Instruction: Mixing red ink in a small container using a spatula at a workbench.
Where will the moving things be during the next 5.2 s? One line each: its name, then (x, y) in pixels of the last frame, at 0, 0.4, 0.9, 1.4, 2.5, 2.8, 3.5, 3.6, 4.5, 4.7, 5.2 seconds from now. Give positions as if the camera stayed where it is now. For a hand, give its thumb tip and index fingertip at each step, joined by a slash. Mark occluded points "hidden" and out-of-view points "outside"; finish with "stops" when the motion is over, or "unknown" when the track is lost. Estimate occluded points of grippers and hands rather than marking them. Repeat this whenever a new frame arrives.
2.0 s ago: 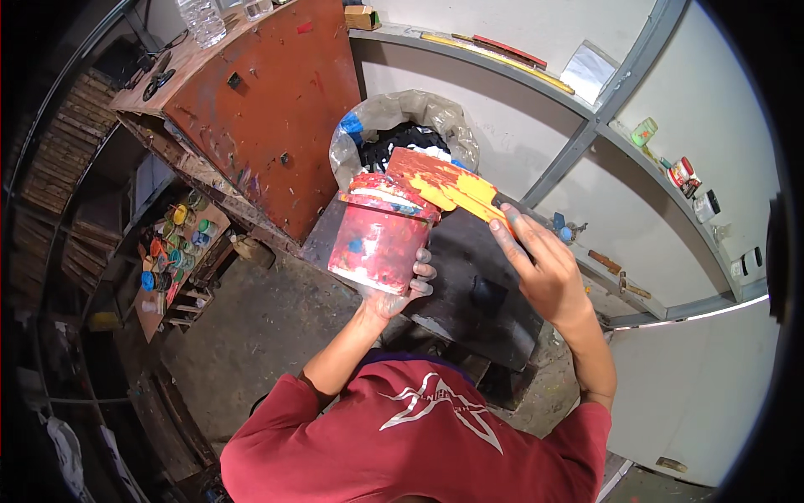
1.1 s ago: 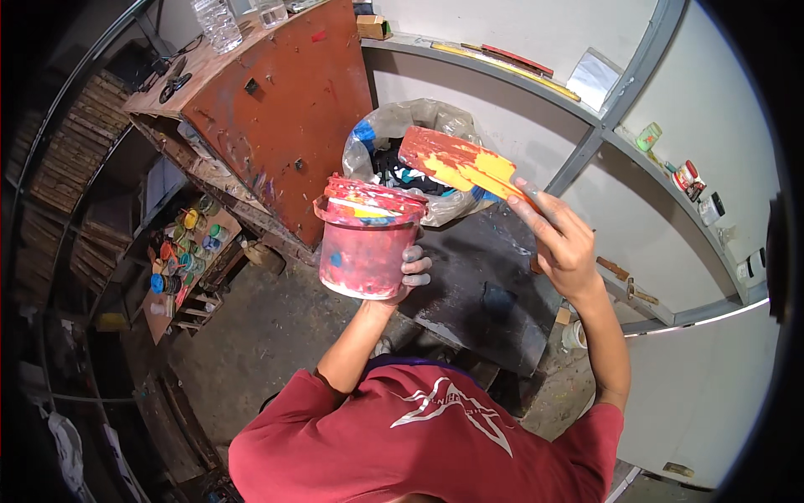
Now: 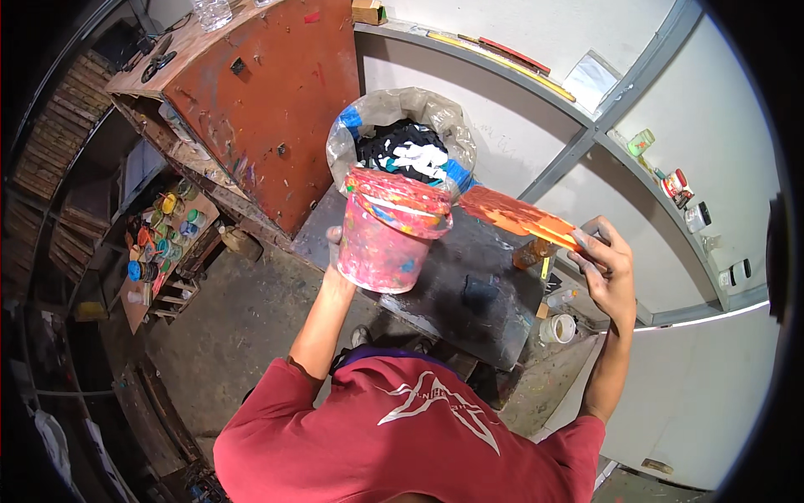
paint-stained pink ink bucket: (388, 233) (377, 226) (382, 224) (392, 224) (406, 227) (406, 225) (404, 223) (402, 225) (415, 236) (415, 239) (405, 236)
yellow ink spatula: (538, 225) (500, 219) (502, 215) (497, 203) (508, 215) (513, 201) (505, 202) (505, 204) (505, 207) (499, 205) (529, 211)
left hand: (350, 195)/(388, 183) (334, 201)/(404, 192) (345, 201)/(393, 196) (343, 225)/(381, 206) (371, 228)/(384, 198) (373, 225)/(384, 196) (374, 228)/(379, 194) (375, 231)/(378, 195) (413, 249)/(387, 204) (413, 250)/(388, 210) (390, 252)/(377, 197)
right hand: (582, 253)/(569, 225) (560, 255)/(545, 225) (544, 263)/(531, 228) (546, 259)/(526, 218) (554, 243)/(541, 208) (544, 243)/(544, 191) (559, 243)/(542, 201) (565, 245)/(543, 204) (570, 256)/(540, 209) (559, 260)/(534, 211) (577, 267)/(561, 226)

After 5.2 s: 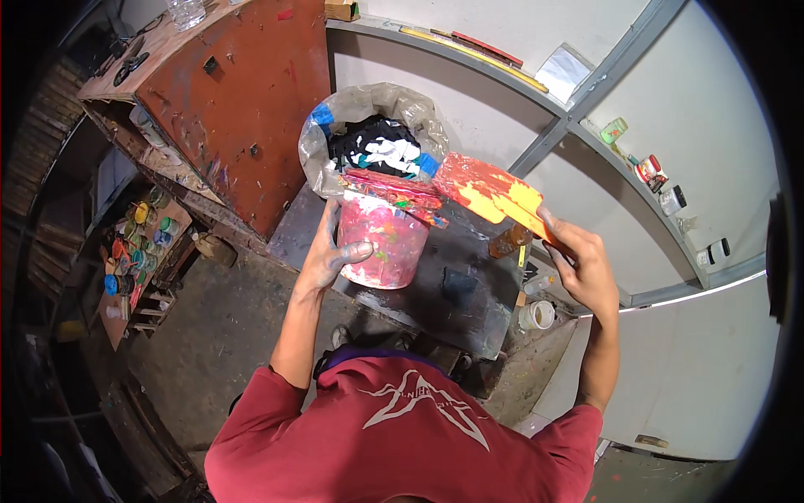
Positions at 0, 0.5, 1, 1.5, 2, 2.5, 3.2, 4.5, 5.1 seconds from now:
paint-stained pink ink bucket: (384, 230) (384, 228) (385, 224) (383, 221) (372, 216) (368, 212) (369, 207) (374, 207) (379, 206)
yellow ink spatula: (507, 200) (504, 213) (493, 212) (484, 208) (472, 202) (461, 196) (444, 194) (475, 207) (480, 211)
left hand: (371, 247)/(354, 193) (373, 247)/(356, 191) (386, 242)/(357, 190) (392, 237)/(355, 190) (383, 230)/(342, 195) (371, 225)/(344, 192) (363, 216)/(345, 186) (389, 222)/(342, 183) (394, 223)/(348, 182)
right hand: (558, 253)/(540, 213) (560, 260)/(537, 222) (548, 262)/(523, 218) (533, 261)/(510, 219) (522, 252)/(499, 210) (507, 238)/(489, 201) (472, 247)/(461, 207) (517, 251)/(503, 215) (525, 254)/(509, 218)

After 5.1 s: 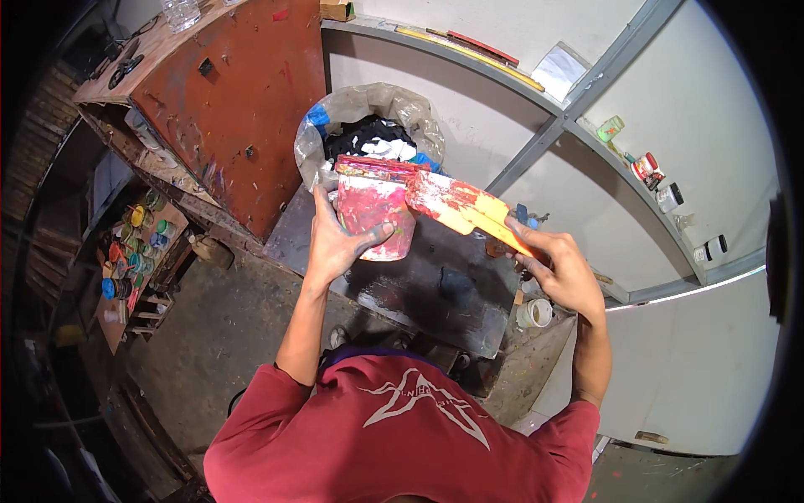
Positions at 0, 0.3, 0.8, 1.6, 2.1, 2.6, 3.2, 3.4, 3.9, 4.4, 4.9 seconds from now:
paint-stained pink ink bucket: (376, 207) (380, 206) (383, 189) (394, 175) (402, 165) (415, 169) (414, 173) (408, 173) (411, 173) (412, 185) (404, 192)
yellow ink spatula: (477, 211) (475, 211) (467, 214) (457, 193) (468, 219) (454, 209) (433, 197) (450, 189) (514, 191) (491, 184) (478, 186)
left hand: (391, 224)/(345, 184) (403, 230)/(347, 179) (406, 225)/(350, 169) (403, 223)/(376, 154) (397, 214)/(383, 147) (413, 217)/(389, 151) (416, 218)/(379, 145) (409, 218)/(374, 148) (403, 222)/(380, 149) (413, 235)/(372, 156) (406, 245)/(372, 156)
right hand: (522, 254)/(507, 218) (527, 258)/(505, 217) (518, 267)/(499, 220) (502, 256)/(489, 205) (512, 290)/(501, 231) (481, 273)/(484, 226) (454, 255)/(458, 214) (469, 251)/(474, 210) (532, 242)/(535, 214) (529, 242)/(521, 202) (511, 244)/(503, 205)

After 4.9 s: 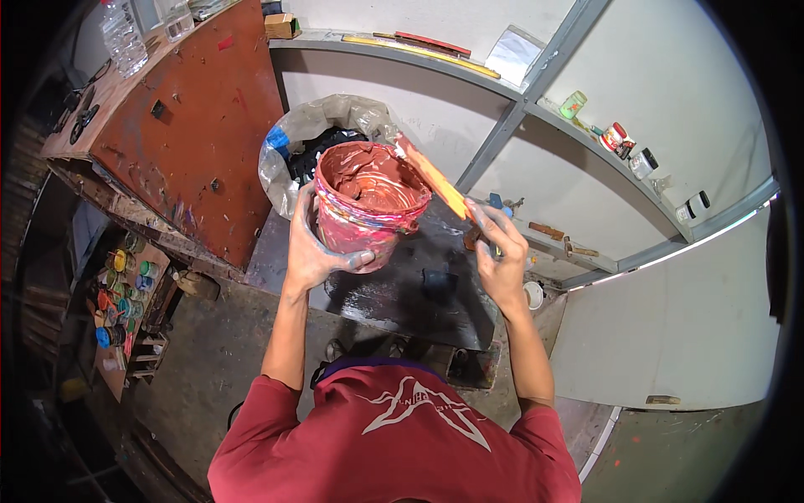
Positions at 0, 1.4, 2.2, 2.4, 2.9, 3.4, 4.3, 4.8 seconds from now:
paint-stained pink ink bucket: (367, 206) (358, 218) (363, 218) (365, 218) (357, 212) (357, 204) (352, 217) (357, 254)
yellow ink spatula: (442, 187) (460, 224) (463, 212) (435, 213) (456, 246) (443, 255) (456, 248) (455, 261)
left hand: (376, 259)/(331, 174) (357, 254)/(325, 188) (374, 257)/(328, 191) (381, 260)/(336, 192) (370, 250)/(323, 190) (371, 251)/(314, 185) (362, 272)/(308, 194) (342, 311)/(320, 212)
right hand: (485, 240)/(470, 203) (535, 257)/(500, 225) (500, 258)/(486, 225) (482, 275)/(460, 228) (514, 283)/(486, 254) (508, 294)/(481, 262) (527, 279)/(493, 247) (529, 265)/(490, 242)

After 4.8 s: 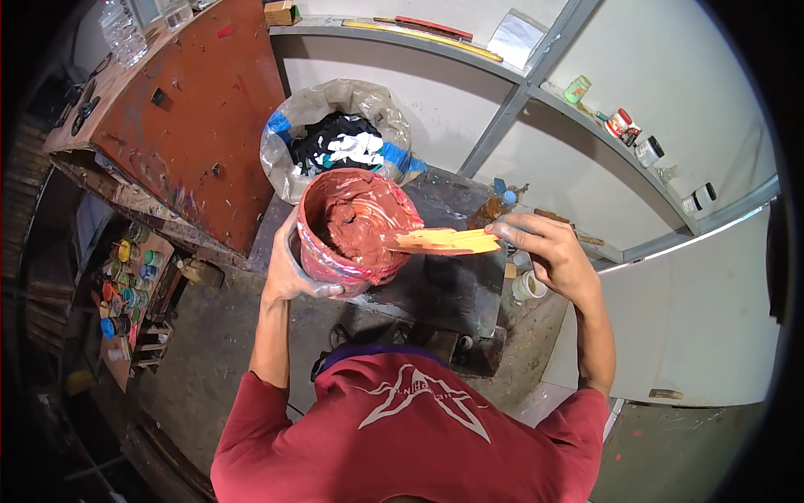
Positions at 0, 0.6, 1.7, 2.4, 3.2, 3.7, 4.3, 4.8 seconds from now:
paint-stained pink ink bucket: (356, 234) (372, 280) (350, 236) (359, 227) (362, 213) (392, 244) (407, 259) (415, 269)
yellow ink spatula: (455, 241) (436, 242) (445, 220) (456, 166) (494, 188) (434, 240) (428, 285) (437, 290)
left hand: (340, 292)/(319, 193) (337, 271)/(352, 221) (329, 280)/(321, 201) (335, 262)/(336, 200) (363, 255)/(332, 183) (398, 271)/(367, 230) (399, 282)/(387, 239) (403, 285)/(407, 244)
right hand: (531, 247)/(490, 222) (522, 236)/(474, 215) (501, 244)/(483, 224) (506, 207)/(496, 191) (546, 224)/(530, 198) (472, 253)/(457, 239) (456, 294)/(443, 286) (468, 307)/(461, 300)

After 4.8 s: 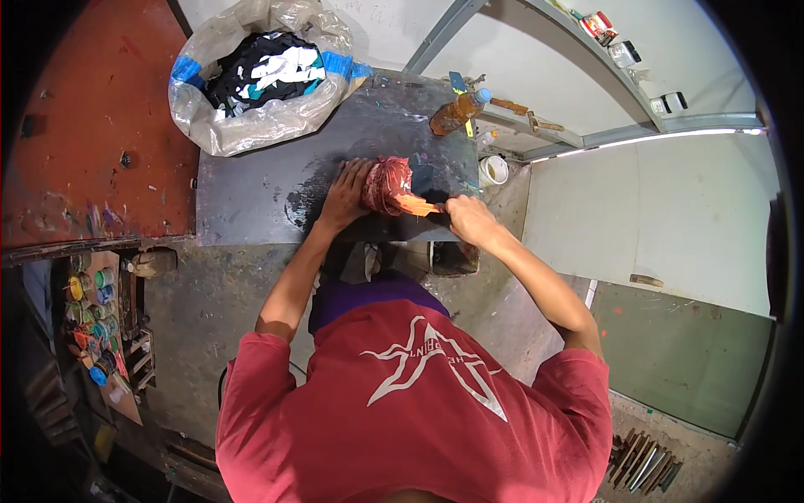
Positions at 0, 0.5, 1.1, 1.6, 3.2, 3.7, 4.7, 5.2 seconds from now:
paint-stained pink ink bucket: (384, 186) (384, 176) (368, 166) (368, 165) (354, 169) (355, 166) (344, 172) (345, 167)
yellow ink spatula: (416, 205) (421, 175) (401, 167) (396, 153) (351, 163) (358, 147) (340, 164) (376, 158)
left hand: (374, 206)/(370, 162) (371, 200)/(368, 155) (367, 200)/(348, 148) (363, 197)/(341, 147) (337, 192)/(339, 144) (378, 183)/(326, 161) (353, 201)/(328, 149) (324, 158)/(334, 145)
right hand: (454, 219)/(444, 211) (453, 185)/(448, 175) (433, 166)/(436, 165) (423, 151)/(425, 147) (377, 157)/(373, 148) (377, 137)/(379, 131) (352, 154)/(354, 145) (411, 145)/(394, 139)

